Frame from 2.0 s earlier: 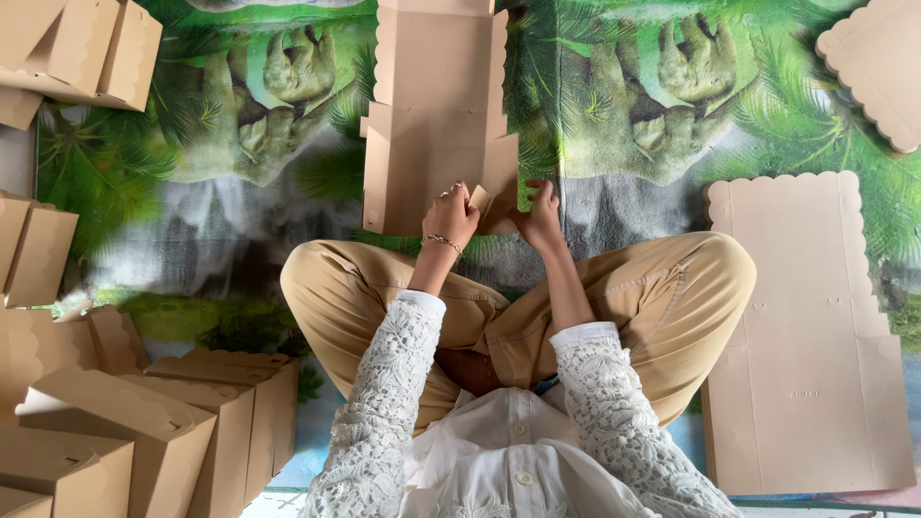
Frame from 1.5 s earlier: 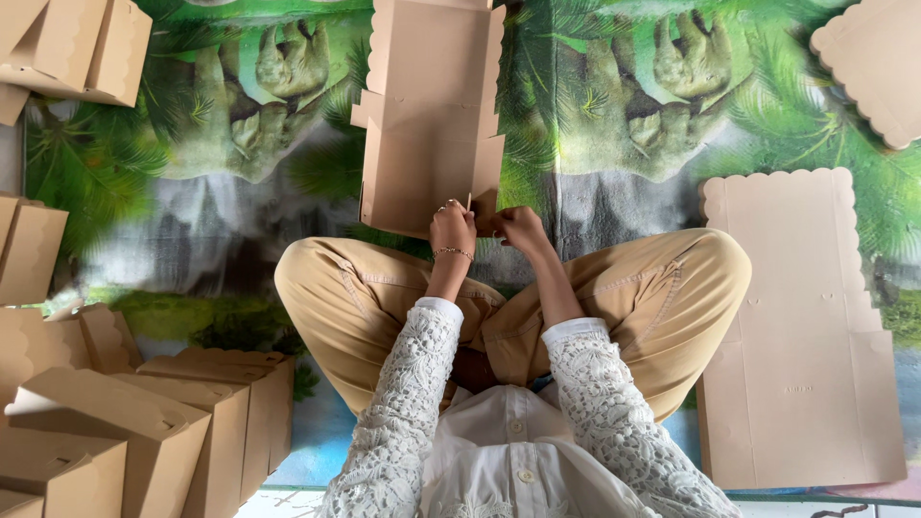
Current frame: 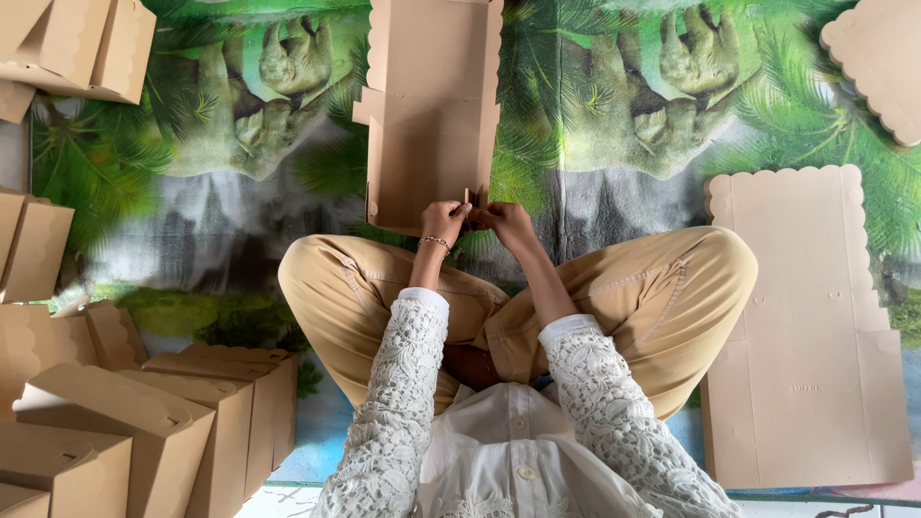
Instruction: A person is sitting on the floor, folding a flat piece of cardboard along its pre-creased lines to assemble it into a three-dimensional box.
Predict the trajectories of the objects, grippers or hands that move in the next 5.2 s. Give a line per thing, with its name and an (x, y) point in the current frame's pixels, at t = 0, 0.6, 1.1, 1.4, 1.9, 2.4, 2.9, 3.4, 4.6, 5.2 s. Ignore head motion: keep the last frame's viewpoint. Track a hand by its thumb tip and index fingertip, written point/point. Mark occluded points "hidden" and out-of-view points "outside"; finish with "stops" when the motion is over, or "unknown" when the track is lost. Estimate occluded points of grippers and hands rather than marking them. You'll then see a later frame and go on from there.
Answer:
left hand: (472, 205)/(467, 211) (471, 207)/(468, 211) (478, 216)/(478, 211) (478, 218)/(478, 214) (477, 207)/(473, 213) (476, 206)/(469, 213) (470, 227)/(472, 214) (482, 230)/(478, 216) (474, 222)/(477, 211) (464, 226)/(470, 214)

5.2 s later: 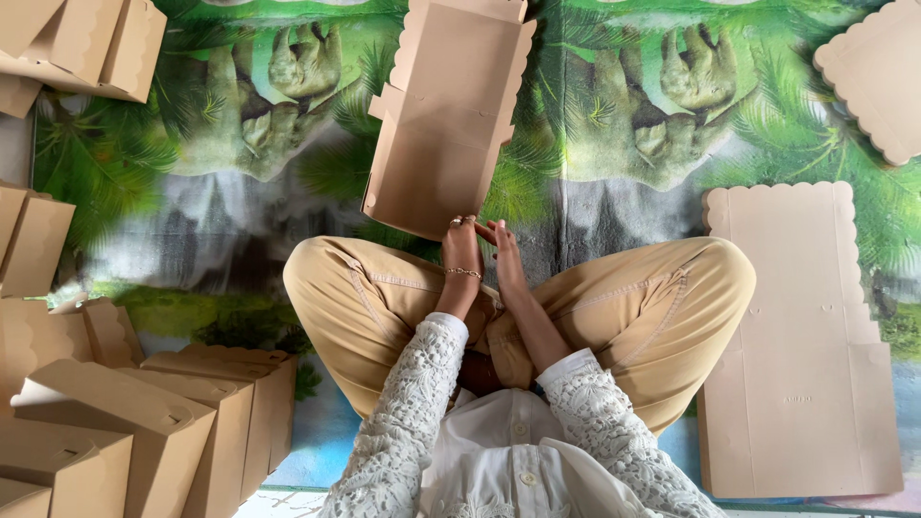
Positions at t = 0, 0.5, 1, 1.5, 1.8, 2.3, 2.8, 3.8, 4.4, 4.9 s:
brown cardboard box with scalloped lid: (446, 119) (504, 126) (535, 157) (517, 141) (506, 144) (481, 147) (431, 172) (457, 146) (454, 150) (449, 149)
left hand: (468, 232)/(473, 220) (456, 238)/(473, 234) (492, 228)/(500, 223) (505, 215)/(502, 203) (493, 212)/(491, 212) (482, 214)/(480, 216) (497, 211)/(496, 204) (502, 206)/(499, 204) (493, 215)/(497, 208) (493, 203)/(487, 200)
right hand: (499, 218)/(483, 221) (558, 209)/(576, 180) (538, 208)/(543, 204) (514, 212)/(502, 205) (511, 220)/(496, 217) (501, 225)/(500, 231) (509, 210)/(510, 213) (503, 213)/(513, 203) (498, 209)/(499, 204) (501, 207)/(507, 199)

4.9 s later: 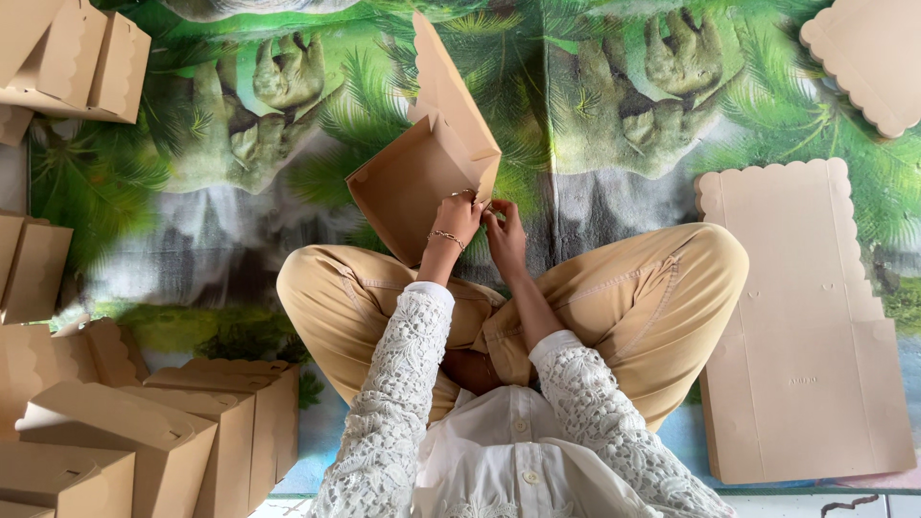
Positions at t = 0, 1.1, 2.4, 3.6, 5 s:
brown cardboard box with scalloped lid: (432, 154) (411, 174) (406, 183) (410, 195) (442, 183)
left hand: (480, 205)/(475, 202) (477, 200)/(468, 190) (477, 196)/(456, 183) (488, 206)/(483, 191) (508, 169)/(501, 180)
right hand: (486, 210)/(492, 200) (495, 196)/(493, 164) (487, 202)/(481, 173) (503, 183)/(509, 197) (531, 172)/(524, 175)

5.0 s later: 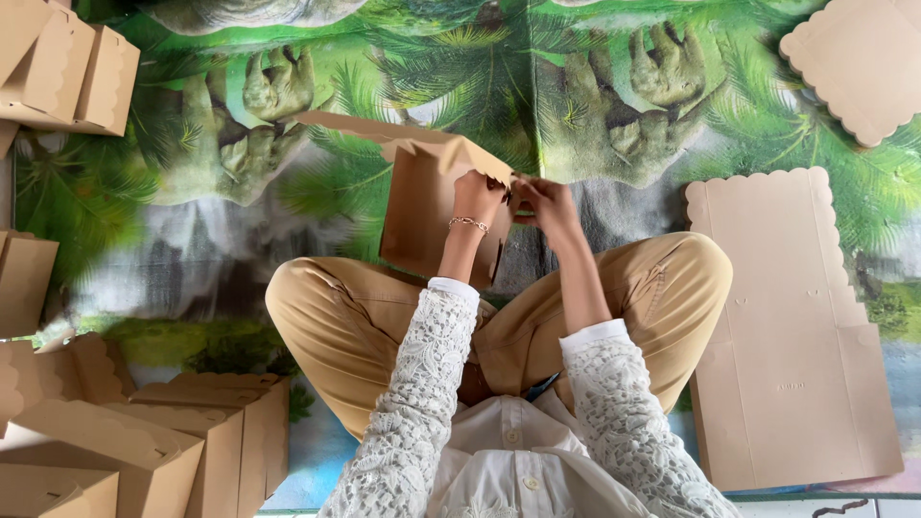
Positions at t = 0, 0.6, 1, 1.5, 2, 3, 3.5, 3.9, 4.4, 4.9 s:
brown cardboard box with scalloped lid: (432, 194) (442, 201) (442, 201) (443, 204) (450, 194) (442, 194) (461, 182) (482, 162) (505, 144) (507, 142)
left hand: (497, 180)/(491, 191) (501, 202)/(497, 197) (504, 211)/(502, 200) (511, 212)/(508, 199) (511, 213)/(496, 208) (494, 205)/(499, 200) (473, 198)/(444, 180) (418, 176)/(411, 161) (438, 183)/(432, 171) (446, 200)/(431, 176)
right hand: (519, 184)/(512, 186) (516, 210)/(517, 209) (521, 217)/(518, 211) (518, 214)/(512, 208) (512, 210)/(511, 206) (529, 206)/(517, 197) (520, 184)/(526, 180) (546, 175)/(546, 177) (486, 168)/(488, 184) (438, 154)/(452, 164)

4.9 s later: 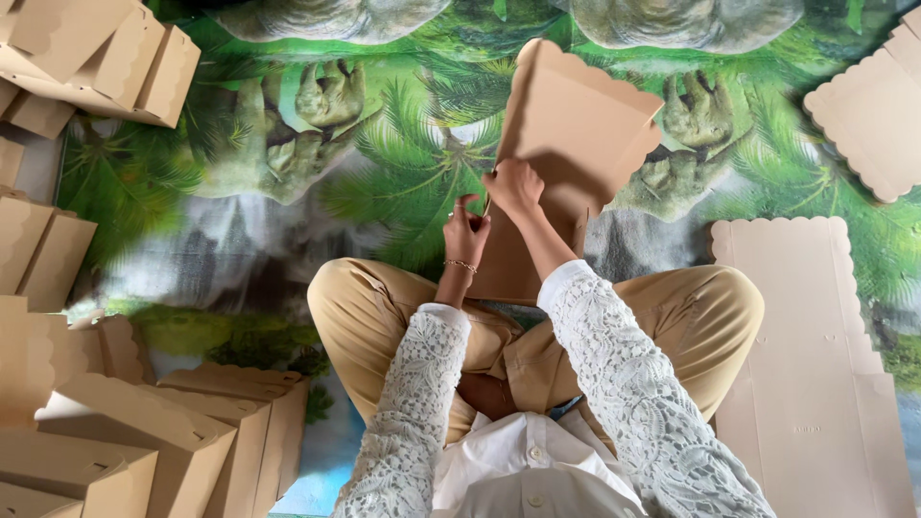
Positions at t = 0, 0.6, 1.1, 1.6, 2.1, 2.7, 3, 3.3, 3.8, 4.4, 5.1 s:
brown cardboard box with scalloped lid: (554, 170) (543, 169) (546, 191) (536, 205) (537, 189) (551, 217) (562, 212) (537, 231) (542, 236) stops
left hand: (487, 220)/(476, 196) (472, 224)/(469, 211) (478, 209)/(474, 210) (464, 216)/(466, 217) (480, 219)/(478, 219) (502, 224)/(479, 211) (507, 214)/(494, 175) (505, 238)/(502, 193) (515, 227)/(514, 200) (524, 233)/(522, 221) (536, 237)/(525, 226)
right hand: (487, 175)/(498, 186) (495, 164)/(505, 176) (484, 214)/(487, 217) (496, 227)/(490, 220) (485, 189)/(493, 200) (501, 209)/(503, 215) (533, 201)/(522, 198) (521, 205)/(518, 195) (526, 215)/(528, 200) (532, 217)/(526, 210) (539, 225)/(535, 208)

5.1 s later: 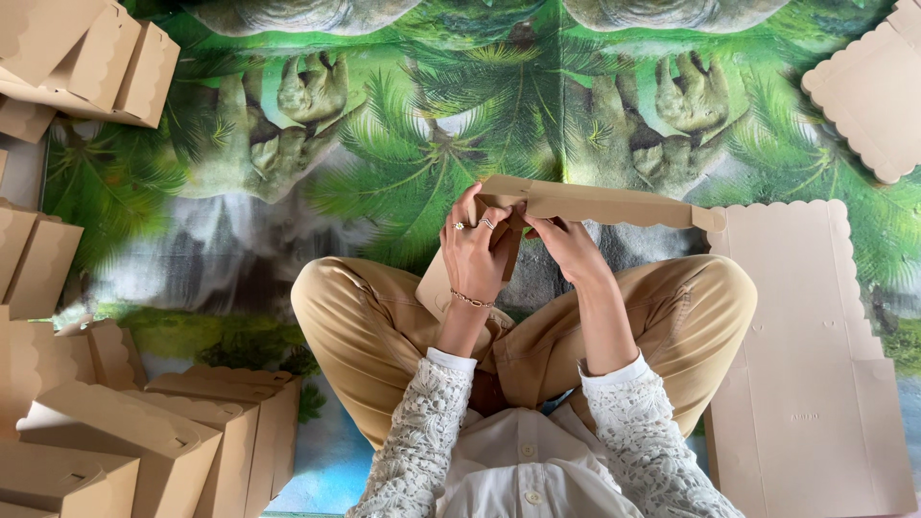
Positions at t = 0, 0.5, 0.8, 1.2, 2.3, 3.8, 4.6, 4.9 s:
brown cardboard box with scalloped lid: (530, 223) (530, 224) (530, 223) (530, 211) (538, 204) (545, 211) (557, 214) (557, 220)
left hand: (520, 225)/(508, 215) (519, 226)/(506, 214) (511, 227)/(509, 204) (461, 193)/(459, 191) (476, 242)/(465, 242) (478, 238)/(478, 246) (486, 229)/(482, 238) (484, 229)/(482, 239)
right hand: (524, 213)/(521, 196) (529, 216)/(528, 199) (529, 212)/(531, 195) (505, 186)/(511, 206) (476, 236)/(476, 233) (485, 234)/(485, 233) (502, 231)/(499, 225) (496, 237)/(493, 228)

